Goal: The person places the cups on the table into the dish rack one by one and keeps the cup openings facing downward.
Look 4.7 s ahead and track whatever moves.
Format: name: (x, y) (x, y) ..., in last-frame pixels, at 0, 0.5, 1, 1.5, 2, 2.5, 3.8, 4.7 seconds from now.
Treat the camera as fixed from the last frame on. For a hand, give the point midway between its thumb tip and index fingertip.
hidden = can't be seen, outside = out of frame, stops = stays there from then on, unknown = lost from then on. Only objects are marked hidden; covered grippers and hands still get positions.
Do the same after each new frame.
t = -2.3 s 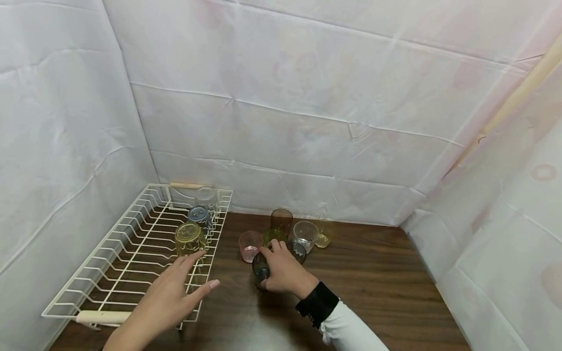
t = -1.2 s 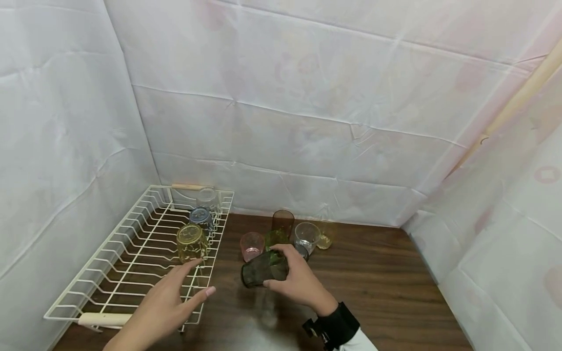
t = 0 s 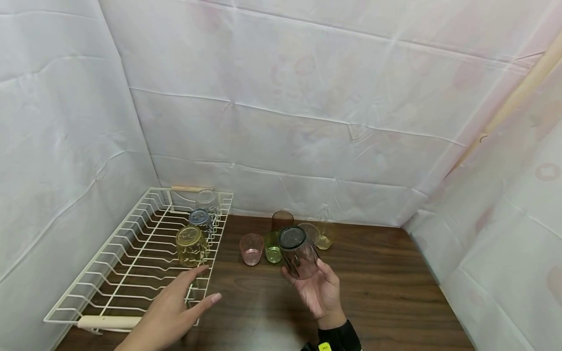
large dark green-gray glass: (298, 253) (297, 254) (290, 257) (288, 260) (273, 261) (237, 261) (175, 268) (183, 270)
left hand: (211, 281) (254, 261) (291, 247) (290, 249) (275, 252) (236, 250) (173, 261) (177, 265)
right hand: (306, 251) (303, 252) (296, 257) (294, 261) (286, 258) (296, 239) (313, 227) (305, 238)

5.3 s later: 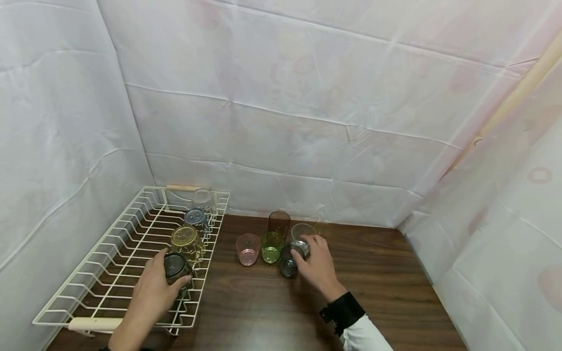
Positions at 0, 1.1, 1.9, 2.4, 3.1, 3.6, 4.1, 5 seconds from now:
small smoky gray glass: (289, 261) (290, 261) (293, 264) (299, 259) (304, 268) (314, 267) (316, 268) (308, 276)
left hand: (172, 264) (169, 260) (170, 258) (169, 258) (169, 258) (168, 258) (174, 249) (303, 273)
right hand: (295, 246) (288, 257) (291, 260) (301, 258) (311, 264) (313, 264) (314, 267) (305, 276)

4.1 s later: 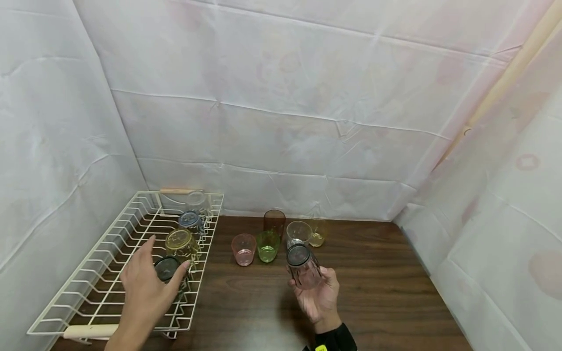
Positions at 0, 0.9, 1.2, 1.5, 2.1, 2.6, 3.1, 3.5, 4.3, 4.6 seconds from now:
small smoky gray glass: (304, 266) (294, 274) (291, 276) (290, 276) (280, 276) (227, 272) (156, 291) (146, 295) stops
left hand: (167, 252) (296, 271) (293, 271) (292, 272) (279, 269) (226, 268) (151, 283) (137, 286) stops
right hand: (308, 264) (299, 274) (298, 277) (296, 277) (292, 269) (306, 253) (324, 248) (335, 248) stops

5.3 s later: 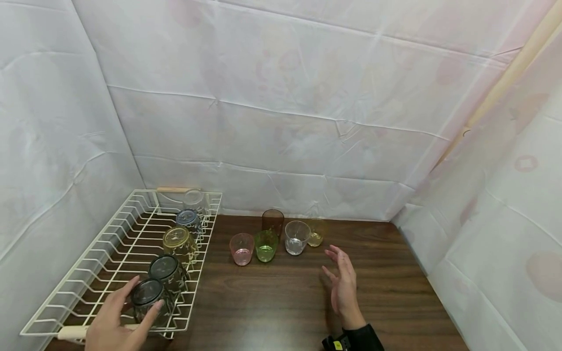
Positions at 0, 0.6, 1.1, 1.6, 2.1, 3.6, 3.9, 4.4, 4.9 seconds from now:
small smoky gray glass: (151, 300) (154, 307) (156, 308) stops
clear glass tumbler: (297, 238) (297, 238) (297, 238) (297, 238) (297, 238) (292, 250) (292, 249) (291, 245) (293, 241)
left hand: (144, 294) (152, 304) (154, 303) (156, 300) (144, 291) (129, 293) (131, 292) (141, 291) (152, 292)
right hand: (335, 250) (333, 250) (333, 252) (327, 251) (303, 237) (288, 245) (290, 244) (291, 240) (301, 237)

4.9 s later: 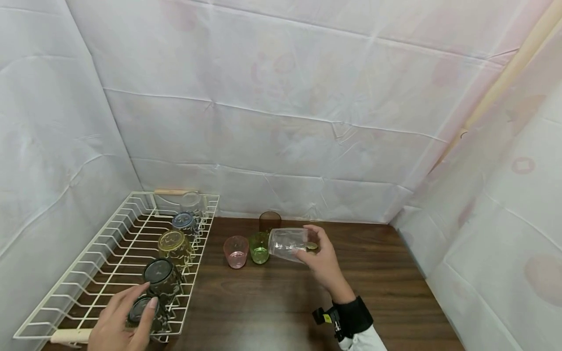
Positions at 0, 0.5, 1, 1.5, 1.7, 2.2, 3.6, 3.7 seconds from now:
clear glass tumbler: (289, 244) (302, 252) (302, 252) (295, 256) (294, 258) (286, 264) (260, 260) (249, 260)
left hand: (145, 295) (153, 296) (166, 293) (217, 282) (246, 270) (283, 256) (256, 258) (244, 257)
right hand: (297, 239) (311, 251) (310, 251) (302, 254) (299, 255) (291, 260) (288, 256) (291, 255)

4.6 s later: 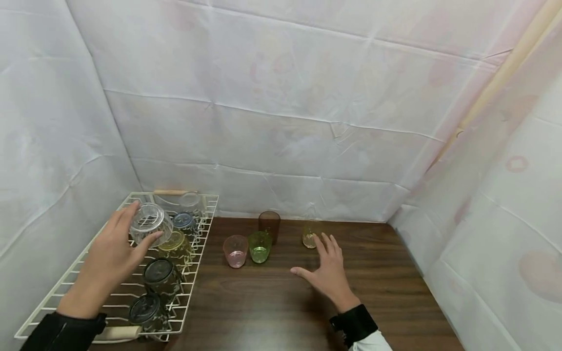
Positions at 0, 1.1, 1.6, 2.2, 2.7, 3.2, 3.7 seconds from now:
clear glass tumbler: (151, 224) (152, 215) (153, 210) (154, 205) stops
left hand: (146, 216) (144, 211) (144, 205) (144, 200) (144, 199) (143, 200) (141, 195)
right hand: (302, 253) (314, 264) (309, 268) (305, 268) (304, 266) (299, 266) (287, 265)

